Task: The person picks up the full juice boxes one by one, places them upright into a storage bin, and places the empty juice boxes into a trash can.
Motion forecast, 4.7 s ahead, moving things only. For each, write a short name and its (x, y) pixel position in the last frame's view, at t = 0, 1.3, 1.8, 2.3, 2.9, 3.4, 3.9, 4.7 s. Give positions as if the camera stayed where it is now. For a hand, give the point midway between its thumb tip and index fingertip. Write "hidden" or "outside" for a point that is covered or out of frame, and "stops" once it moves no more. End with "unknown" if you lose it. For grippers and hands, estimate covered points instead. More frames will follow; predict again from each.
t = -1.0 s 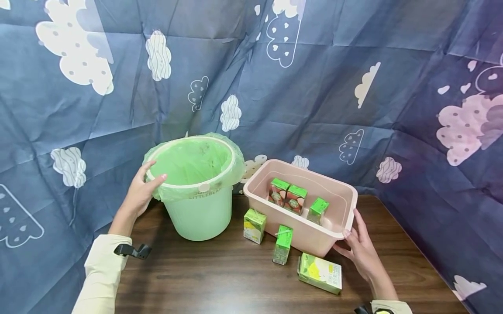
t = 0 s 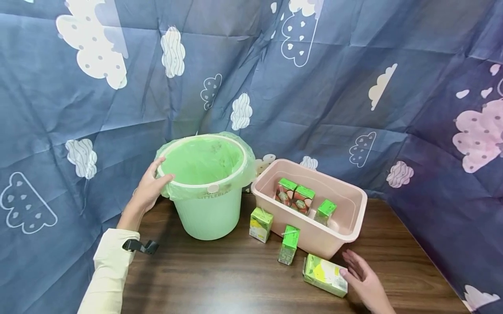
large white and yellow-green juice box: (325, 275) (319, 265) (309, 222) (276, 169) (233, 143) (214, 138) hidden hidden
right hand: (352, 259) (339, 265) (329, 221) (295, 167) (250, 141) (230, 137) (233, 138) (263, 144)

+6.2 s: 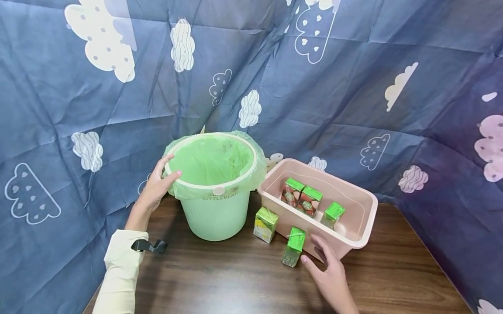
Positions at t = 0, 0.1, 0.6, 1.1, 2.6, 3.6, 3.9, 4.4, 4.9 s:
green juice box: (293, 247) (293, 247) (293, 247) (294, 245) (284, 231) (269, 150) (249, 141) (233, 138) hidden
right hand: (313, 245) (316, 245) (311, 246) (303, 243) (294, 230) (281, 146) (260, 135) (242, 132) (247, 137)

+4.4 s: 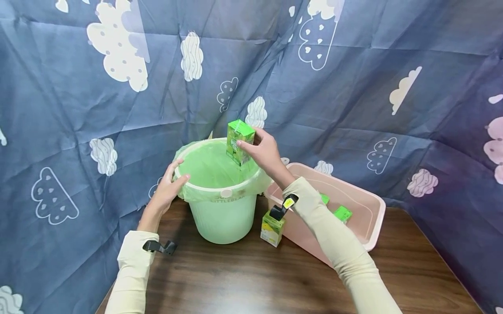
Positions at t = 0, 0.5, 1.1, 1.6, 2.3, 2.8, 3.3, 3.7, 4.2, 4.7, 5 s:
small yellow-green juice box: (272, 229) (272, 229) (272, 229) (272, 229) (272, 229) (270, 228) (263, 226) (261, 225) (265, 228) (263, 221) (266, 209)
right hand: (248, 136) (253, 141) (279, 164) (281, 207) (292, 225) (286, 226) (273, 224) (270, 222) (273, 224) (271, 217) (273, 206)

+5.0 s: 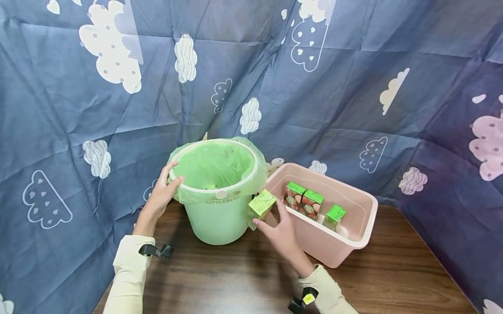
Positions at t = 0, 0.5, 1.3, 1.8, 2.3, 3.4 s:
small yellow-green juice box: (261, 208) (263, 179) (238, 145) (230, 146) hidden hidden
right hand: (268, 206) (273, 178) (249, 140) (241, 137) (246, 141) unknown

